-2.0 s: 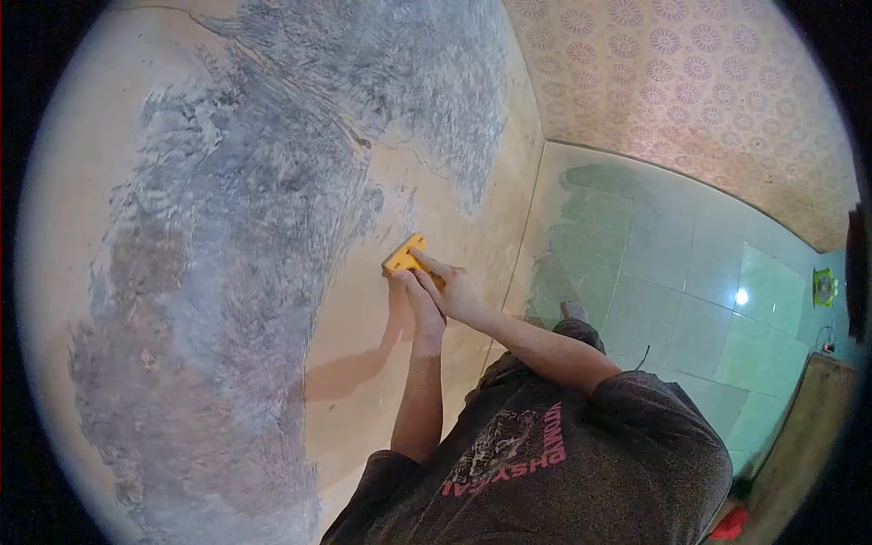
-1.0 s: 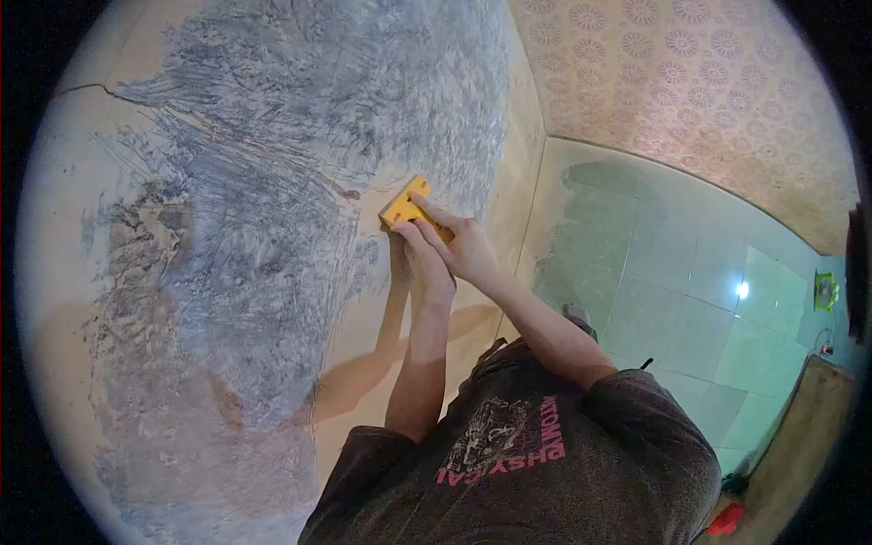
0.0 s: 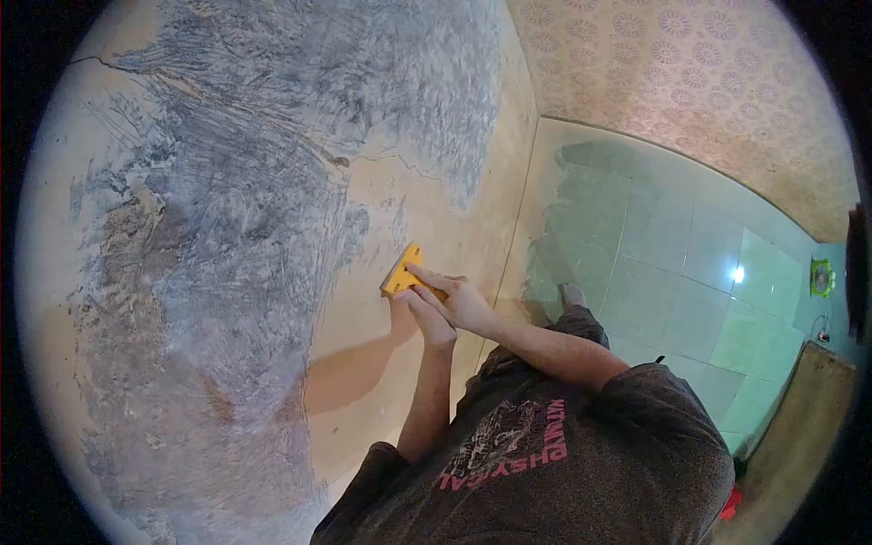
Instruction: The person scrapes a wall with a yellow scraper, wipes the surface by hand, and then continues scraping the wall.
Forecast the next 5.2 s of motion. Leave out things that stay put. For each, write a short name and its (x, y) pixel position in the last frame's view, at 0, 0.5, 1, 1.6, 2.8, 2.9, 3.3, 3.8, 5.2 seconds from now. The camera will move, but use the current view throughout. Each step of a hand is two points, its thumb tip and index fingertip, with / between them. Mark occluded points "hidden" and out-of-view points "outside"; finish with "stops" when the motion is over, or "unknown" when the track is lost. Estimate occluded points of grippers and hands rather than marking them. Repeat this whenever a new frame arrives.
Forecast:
yellow scraper: (405, 272) (404, 271) (405, 208) (411, 267) stops
left hand: (393, 294)/(408, 269) (392, 294)/(418, 272) (391, 227)/(407, 210) (403, 282)/(420, 262) (398, 287)/(424, 267) (397, 285)/(422, 267) (394, 288)/(418, 266) (399, 292)/(416, 264) (405, 284)/(416, 262)
right hand: (422, 292)/(413, 266) (418, 291)/(412, 267) (418, 227)/(414, 199) (427, 287)/(422, 261) (423, 287)/(415, 260) (422, 286)/(415, 258) (422, 287)/(413, 259) (421, 291)/(413, 264) (422, 281)/(416, 253)

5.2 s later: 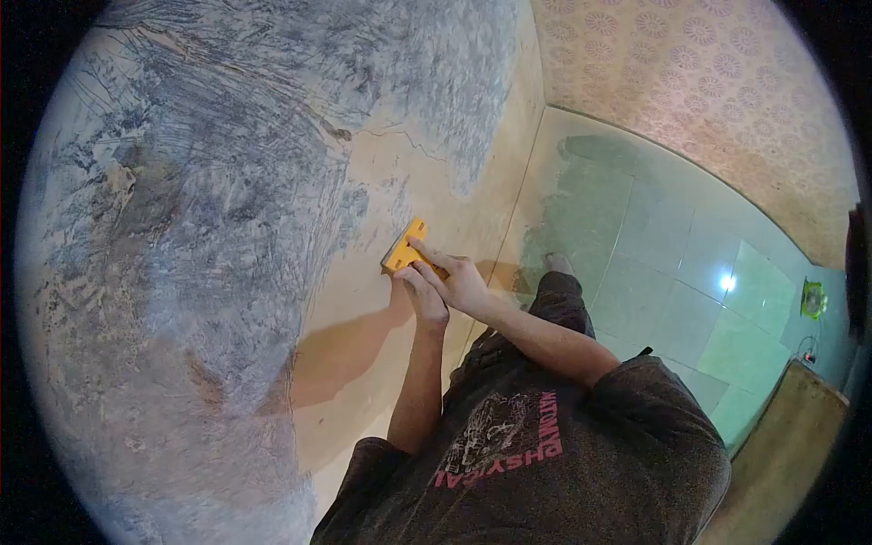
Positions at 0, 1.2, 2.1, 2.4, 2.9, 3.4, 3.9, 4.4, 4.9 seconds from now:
yellow scraper: (406, 249) (416, 151) (382, 270) (379, 260) (382, 237) (386, 178) (374, 272) (373, 269) (375, 232)
left hand: (402, 271)/(413, 247) (399, 166)/(424, 158) (367, 295)/(393, 261) (362, 290)/(391, 254) (366, 266)/(394, 236) (366, 198)/(396, 175) (360, 299)/(388, 263) (361, 300)/(405, 267) (359, 265)/(402, 226)
right hand: (420, 269)/(415, 238) (427, 172)/(427, 145) (400, 296)/(396, 261) (396, 289)/(389, 256) (398, 263)/(392, 230) (402, 202)/(400, 165) (394, 299)/(381, 263) (395, 295)/(382, 263) (393, 259)/(384, 223)

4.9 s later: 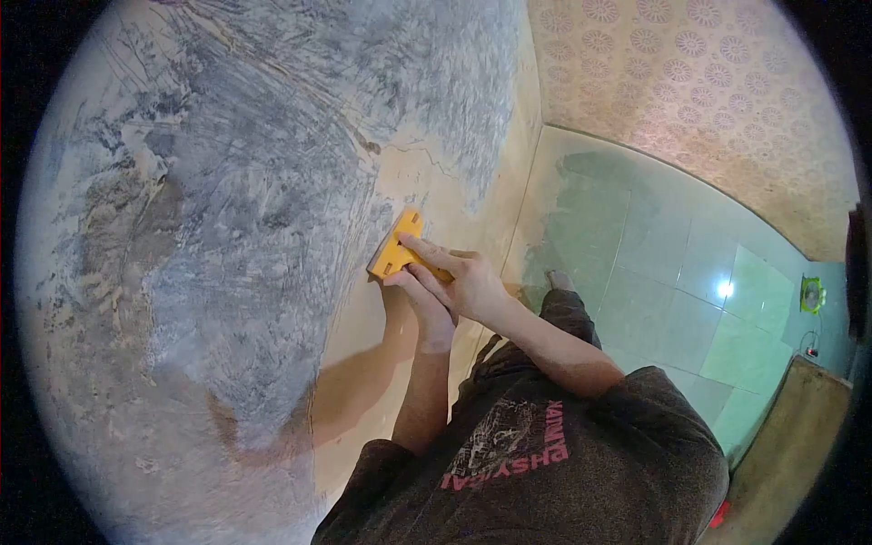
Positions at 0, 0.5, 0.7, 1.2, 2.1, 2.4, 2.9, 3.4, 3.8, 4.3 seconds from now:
yellow scraper: (398, 247) (410, 192) (415, 175) (386, 274) (376, 229) (377, 196) (406, 232) (405, 230) (416, 176) (420, 228)
left hand: (383, 280)/(422, 242) (396, 212)/(411, 195) (398, 197)/(417, 174) (371, 307)/(404, 265) (371, 256)/(401, 237) (358, 225)/(385, 198) (387, 261)/(417, 228) (387, 251)/(413, 230) (400, 187)/(418, 181) (405, 245)/(424, 224)
right hand: (417, 274)/(408, 238) (425, 218)/(419, 182) (430, 199)/(427, 166) (414, 299)/(399, 263) (397, 261)/(384, 220) (398, 227)/(389, 182) (424, 260)/(418, 220) (419, 256)/(416, 222) (428, 200)/(427, 168) (434, 251)/(433, 218)

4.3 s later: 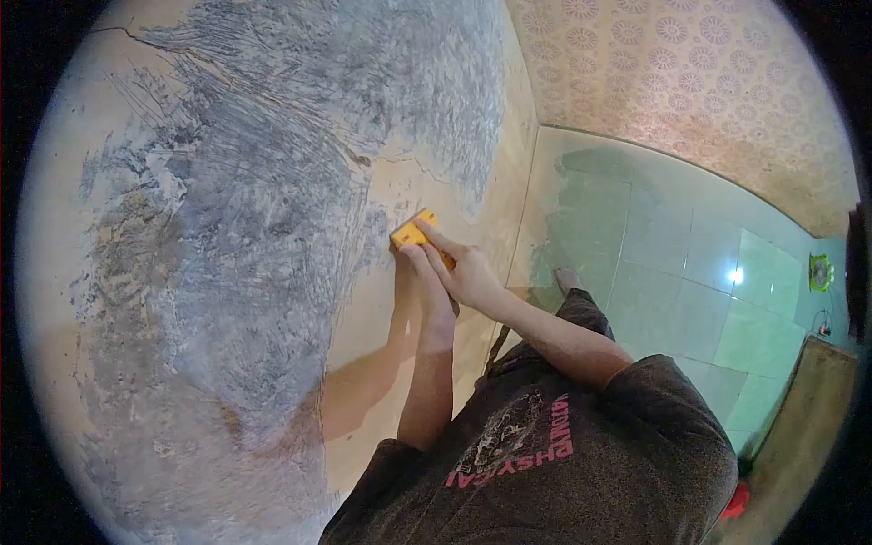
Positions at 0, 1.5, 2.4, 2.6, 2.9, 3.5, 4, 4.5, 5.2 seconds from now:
yellow scraper: (414, 232) (411, 271) (413, 232) (413, 256) (412, 252) (411, 256) (409, 260) (407, 249) (407, 249)
left hand: (400, 248)/(420, 228) (393, 294)/(415, 263) (402, 242)/(417, 229) (398, 253)/(416, 237) (399, 260)/(418, 245) (393, 256)/(411, 244) (392, 281)/(411, 255) (389, 260)/(411, 239) (388, 254)/(405, 237)
right hand: (428, 251)/(425, 222) (431, 296)/(423, 264) (425, 253)/(422, 228) (426, 275)/(422, 249) (424, 274)/(419, 251) (420, 276)/(417, 248) (426, 284)/(418, 254) (420, 271)/(414, 242) (420, 269)/(413, 242)

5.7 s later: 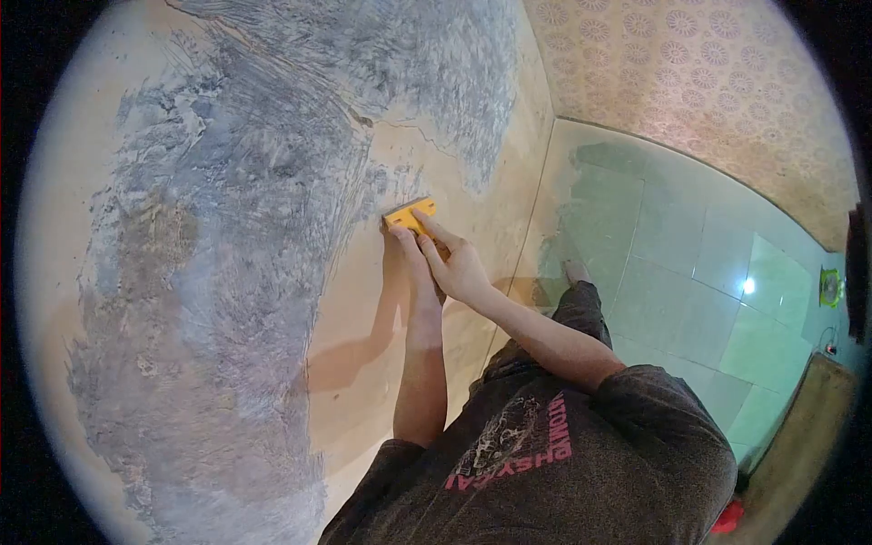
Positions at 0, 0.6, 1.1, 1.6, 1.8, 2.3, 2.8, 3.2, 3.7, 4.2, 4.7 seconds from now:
yellow scraper: (411, 217) (408, 210) (413, 198) (411, 155) (417, 170) (415, 173) (415, 150) (414, 172) (432, 220) (422, 231) (424, 237)
left hand: (389, 229)/(408, 215) (389, 215)/(403, 207) (393, 202)/(411, 193) (393, 163)/(410, 157) (399, 170)/(414, 167) (399, 173)/(412, 169) (394, 155)/(409, 155) (397, 175)/(418, 161) (415, 237)/(436, 223) (404, 236)/(420, 228) (402, 252)/(424, 240)
right hand: (424, 240)/(420, 213) (417, 232)/(416, 206) (423, 214)/(422, 192) (422, 176)/(418, 155) (428, 185)/(425, 163) (425, 189)/(422, 169) (425, 175)/(422, 155) (427, 183)/(422, 160) (442, 241)/(438, 213) (430, 250)/(430, 228) (429, 255)/(428, 229)

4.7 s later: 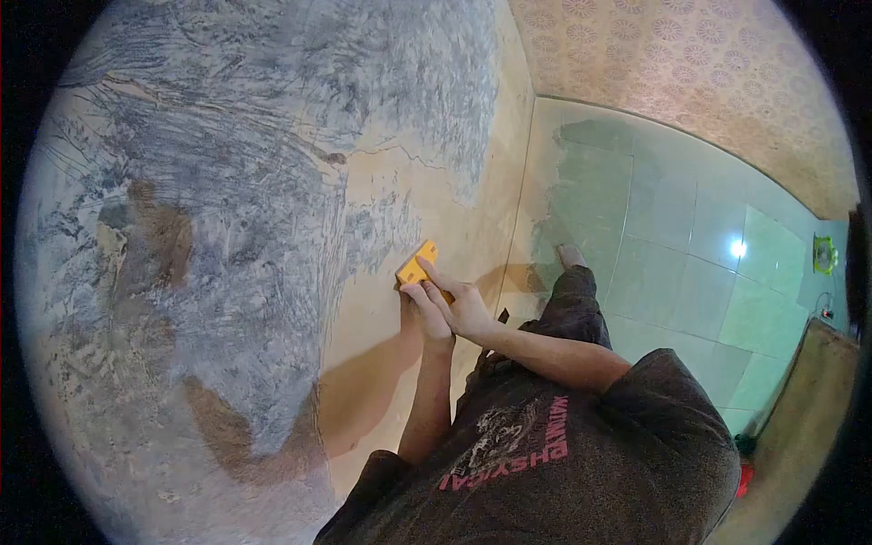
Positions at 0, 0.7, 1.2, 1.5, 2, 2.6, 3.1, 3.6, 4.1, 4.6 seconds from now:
yellow scraper: (418, 266) (423, 230) (425, 183) (421, 220) (421, 269) (421, 249) (424, 234) (431, 184) (421, 247) (416, 253)
left hand: (396, 287)/(418, 264) (402, 253)/(427, 237) (407, 200)/(427, 190) (405, 245)/(416, 221) (402, 293)/(418, 263) (402, 277)/(419, 248) (406, 259)/(418, 230) (417, 206)/(426, 187) (402, 277)/(424, 242) (397, 283)/(414, 251)
right hand: (427, 288)/(423, 258) (434, 257)/(429, 229) (438, 204)/(432, 177) (440, 240)/(431, 212) (434, 290)/(428, 258) (434, 270)/(427, 239) (440, 253)/(431, 225) (445, 203)/(438, 175) (439, 265)/(426, 236) (435, 273)/(421, 245)

